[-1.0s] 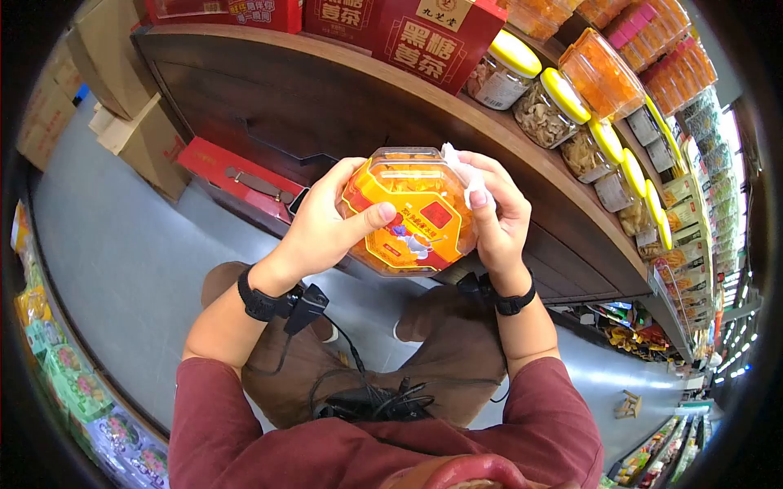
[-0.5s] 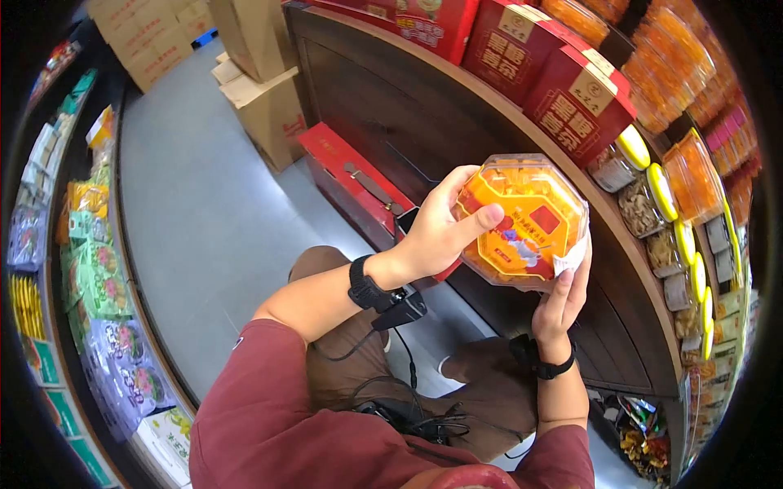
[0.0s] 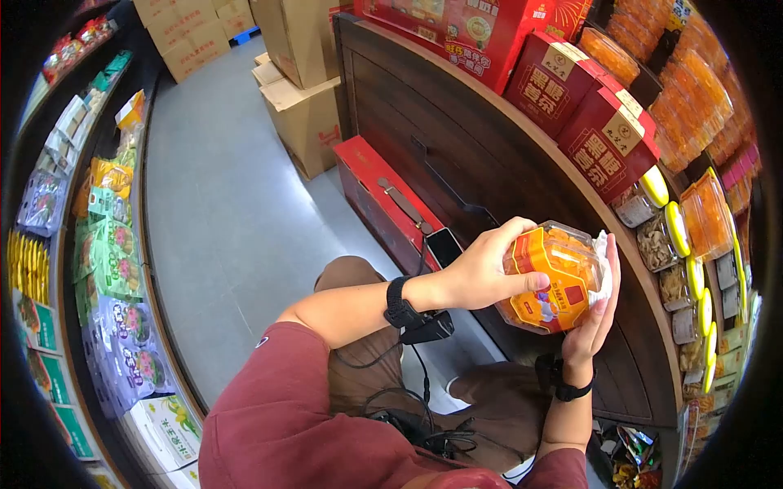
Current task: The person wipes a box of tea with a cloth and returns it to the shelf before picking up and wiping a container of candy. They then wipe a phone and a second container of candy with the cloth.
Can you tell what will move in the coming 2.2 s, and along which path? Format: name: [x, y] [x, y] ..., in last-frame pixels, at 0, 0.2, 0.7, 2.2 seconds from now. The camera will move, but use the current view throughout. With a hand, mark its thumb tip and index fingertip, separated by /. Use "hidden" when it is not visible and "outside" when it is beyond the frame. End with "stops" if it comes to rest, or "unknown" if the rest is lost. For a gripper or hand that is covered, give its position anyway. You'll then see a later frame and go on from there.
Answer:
white cloth: [603, 268] [606, 270] [606, 284] [597, 269]
left hand: [546, 284]/[545, 241] [544, 271]/[540, 231] [540, 265]/[542, 235] [543, 285]/[547, 254]
right hand: [607, 300]/[609, 245] [600, 306]/[615, 250] [599, 313]/[629, 261] [597, 292]/[609, 252]

